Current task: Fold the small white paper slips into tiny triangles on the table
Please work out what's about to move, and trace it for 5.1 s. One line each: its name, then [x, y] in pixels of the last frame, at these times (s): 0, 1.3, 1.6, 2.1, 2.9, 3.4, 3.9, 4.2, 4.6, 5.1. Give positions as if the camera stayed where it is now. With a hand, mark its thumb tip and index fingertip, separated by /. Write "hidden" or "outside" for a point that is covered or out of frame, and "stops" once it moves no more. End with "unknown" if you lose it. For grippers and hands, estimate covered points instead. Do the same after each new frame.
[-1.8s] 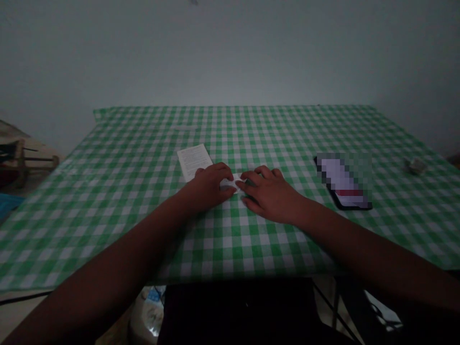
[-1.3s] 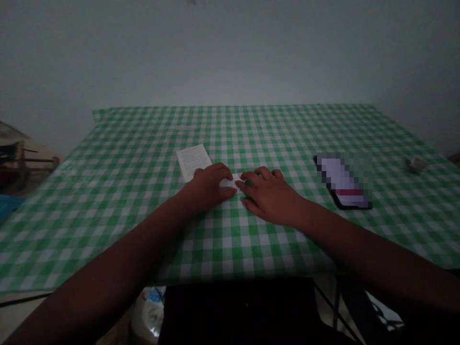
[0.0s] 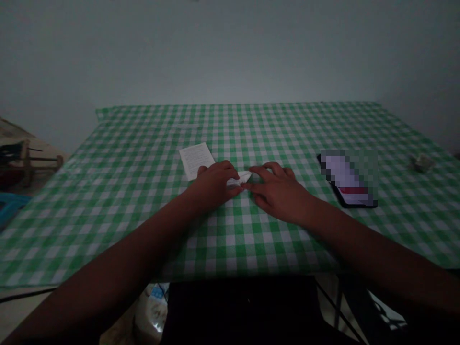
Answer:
small folded white paper slip: [239, 178] [240, 178] [239, 178] [238, 182] [239, 179] [238, 182] [238, 189] [238, 189] [240, 185] [242, 175]
left hand: [241, 188]/[239, 182] [237, 187]/[239, 181] [237, 187]/[239, 181] [235, 188]/[239, 181] [240, 191]/[239, 182] [234, 195]/[240, 184] [230, 199]/[237, 198] [234, 193]/[238, 191] [235, 187]/[236, 185] [239, 181]/[241, 182]
right hand: [256, 195]/[242, 187] [254, 172]/[256, 175] [249, 176]/[250, 173] [239, 191]/[245, 180] [260, 169]/[261, 164] [249, 190]/[242, 192] [249, 200]/[239, 202] [252, 199]/[239, 199] [253, 195]/[242, 196] [254, 189]/[243, 187]

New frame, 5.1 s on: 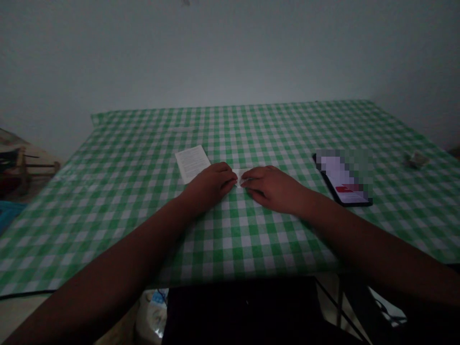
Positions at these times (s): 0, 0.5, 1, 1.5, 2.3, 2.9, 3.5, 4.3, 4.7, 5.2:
left hand: [236, 183]/[237, 184] [227, 194]/[241, 180] [231, 203]/[241, 181] [233, 188]/[240, 180] [237, 183]/[240, 179] [236, 182]/[241, 180] [236, 182]/[239, 179] [239, 181]/[239, 175] [236, 185]/[239, 179] [237, 184]/[239, 179]

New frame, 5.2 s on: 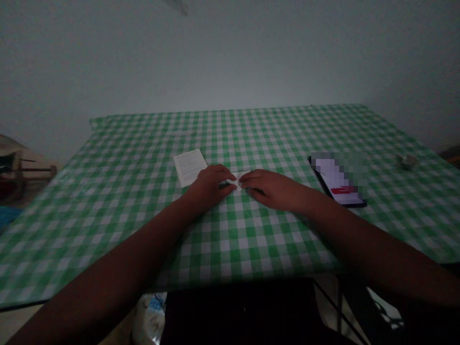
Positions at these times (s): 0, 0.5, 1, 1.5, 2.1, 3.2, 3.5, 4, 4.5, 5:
left hand: [234, 187]/[237, 182] [236, 186]/[237, 181] [236, 186]/[237, 181] [236, 186]/[236, 181] [235, 187]/[236, 181] [234, 185]/[237, 185] [235, 185]/[237, 184] [235, 184]/[236, 181] [232, 181]/[235, 179] [222, 177]/[227, 177]
right hand: [249, 192]/[238, 192] [248, 192]/[238, 191] [248, 191]/[238, 191] [248, 191]/[238, 192] [249, 193]/[236, 192] [239, 186]/[239, 188] [236, 188]/[238, 186] [245, 191]/[235, 188] [251, 196]/[235, 193] [250, 197]/[236, 190]

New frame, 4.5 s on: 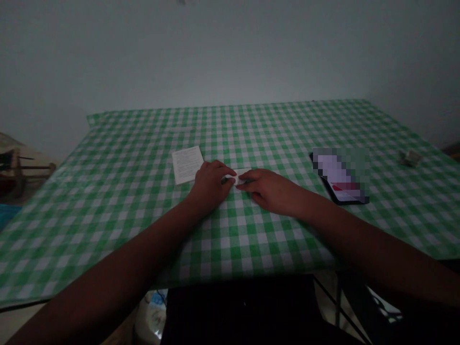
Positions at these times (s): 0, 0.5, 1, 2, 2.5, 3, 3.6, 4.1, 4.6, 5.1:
small folded white paper slip: [236, 175] [235, 176] [236, 176] [241, 191] stops
left hand: [232, 178]/[235, 176] [222, 174]/[228, 174] [228, 177]/[227, 173] [230, 189]/[243, 192] [243, 204]/[240, 194] [237, 204]/[242, 197] [238, 196]/[243, 199] [237, 200]/[242, 200] [237, 199]/[240, 199] [236, 195]/[237, 193]
right hand: [252, 193]/[236, 190] [251, 194]/[236, 187] [251, 195]/[236, 187] [256, 171]/[246, 168] [251, 192]/[243, 192] [249, 201]/[246, 196] [244, 198]/[244, 198] [249, 199]/[249, 201] [252, 204]/[250, 200] [244, 193]/[247, 196]

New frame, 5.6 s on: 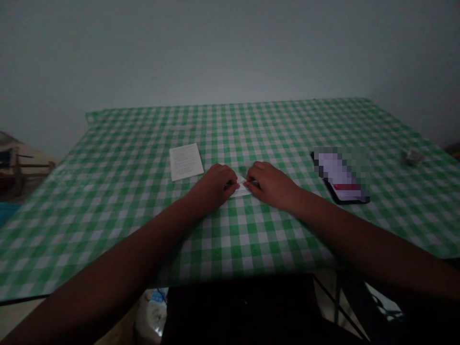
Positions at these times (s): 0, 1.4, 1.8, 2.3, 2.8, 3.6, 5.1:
left hand: [238, 188]/[236, 186] [229, 189]/[241, 186] [225, 189]/[242, 189] [230, 189]/[241, 186] [233, 193]/[239, 187] [233, 186]/[241, 175] [226, 190]/[237, 193]
right hand: [246, 184]/[249, 185] [254, 186]/[258, 181] [258, 182]/[261, 180] [261, 184]/[260, 184] [254, 186]/[257, 184] [258, 181]/[255, 179] [250, 202]/[238, 189]

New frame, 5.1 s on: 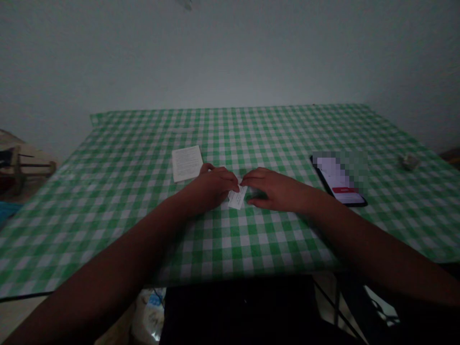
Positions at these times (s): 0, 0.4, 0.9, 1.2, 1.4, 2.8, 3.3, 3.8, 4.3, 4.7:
small folded white paper slip: [237, 196] [239, 194] [239, 197] [240, 196] [241, 193] [234, 182] stops
left hand: [227, 191]/[238, 194] [237, 203]/[239, 193] [236, 205]/[243, 194] [235, 201]/[241, 198] [235, 196]/[240, 197] [233, 182]/[237, 180] [230, 189]/[236, 185] [231, 191]/[236, 185] [229, 192]/[237, 184] [223, 191]/[236, 187]
right hand: [250, 203]/[238, 190] [244, 208]/[241, 194] [245, 205]/[246, 195] [244, 201]/[248, 198] [244, 194]/[248, 198] [247, 196]/[237, 182] [246, 202]/[235, 188] [245, 203]/[235, 188] [247, 204]/[232, 191] [246, 206]/[227, 196]

